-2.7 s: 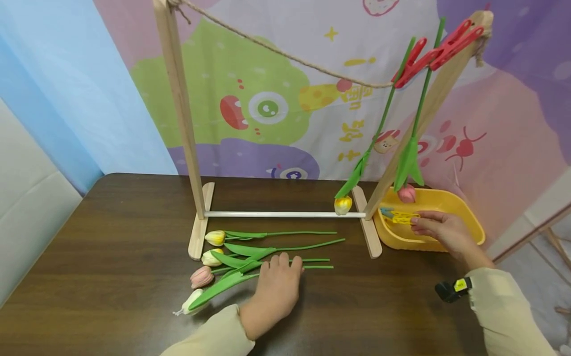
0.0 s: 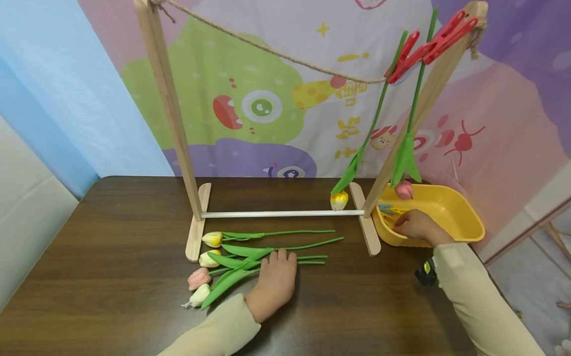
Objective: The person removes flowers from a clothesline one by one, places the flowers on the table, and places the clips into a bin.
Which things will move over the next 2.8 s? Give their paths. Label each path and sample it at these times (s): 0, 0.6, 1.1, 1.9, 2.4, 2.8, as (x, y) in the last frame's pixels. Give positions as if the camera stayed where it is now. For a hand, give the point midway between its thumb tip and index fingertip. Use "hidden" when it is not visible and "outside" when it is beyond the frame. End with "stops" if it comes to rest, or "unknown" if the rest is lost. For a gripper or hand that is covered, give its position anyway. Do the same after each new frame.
white tulip: (236, 277) (271, 276) stops
left hand: (288, 263) (293, 262) (300, 246) (323, 166) (341, 135) (358, 113)
right hand: (387, 226) (382, 222) (381, 206) (401, 113) (412, 59) (406, 48)

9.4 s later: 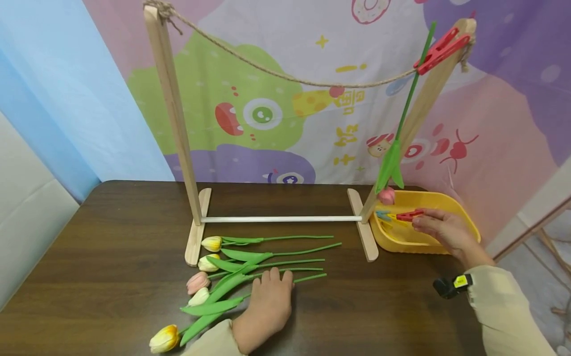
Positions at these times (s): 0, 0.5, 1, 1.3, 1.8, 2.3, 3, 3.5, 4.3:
red clothespin: (410, 216) (405, 219) (395, 225) (394, 227) (393, 228) (392, 227) (390, 227) hidden hidden
left hand: (287, 280) (287, 285) (286, 288) (286, 285) (284, 283) (280, 280) (282, 278) (291, 270) (348, 178)
right hand: (407, 215) (400, 218) (389, 222) (384, 225) (383, 232) (384, 232) (385, 224) (402, 200) (456, 114)

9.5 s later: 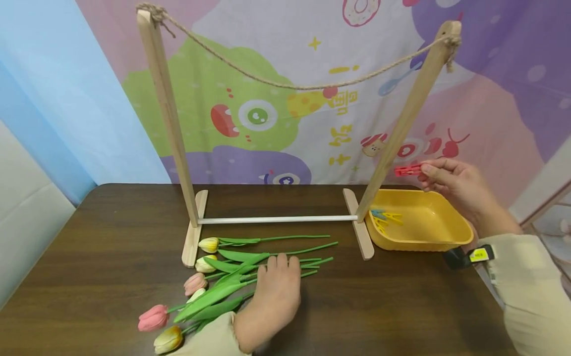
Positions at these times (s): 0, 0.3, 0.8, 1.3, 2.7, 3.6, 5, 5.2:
deep pink tulip: (230, 288) (230, 291) (231, 300) stops
red clothespin: (410, 171) (411, 176) (410, 182) (405, 188) (393, 206) (386, 223) stops
left hand: (289, 272) (289, 275) (289, 285) (286, 287) (281, 287) stops
right hand: (411, 169) (411, 174) (409, 180) (405, 187) (393, 202) (383, 216) (380, 229) (380, 229)

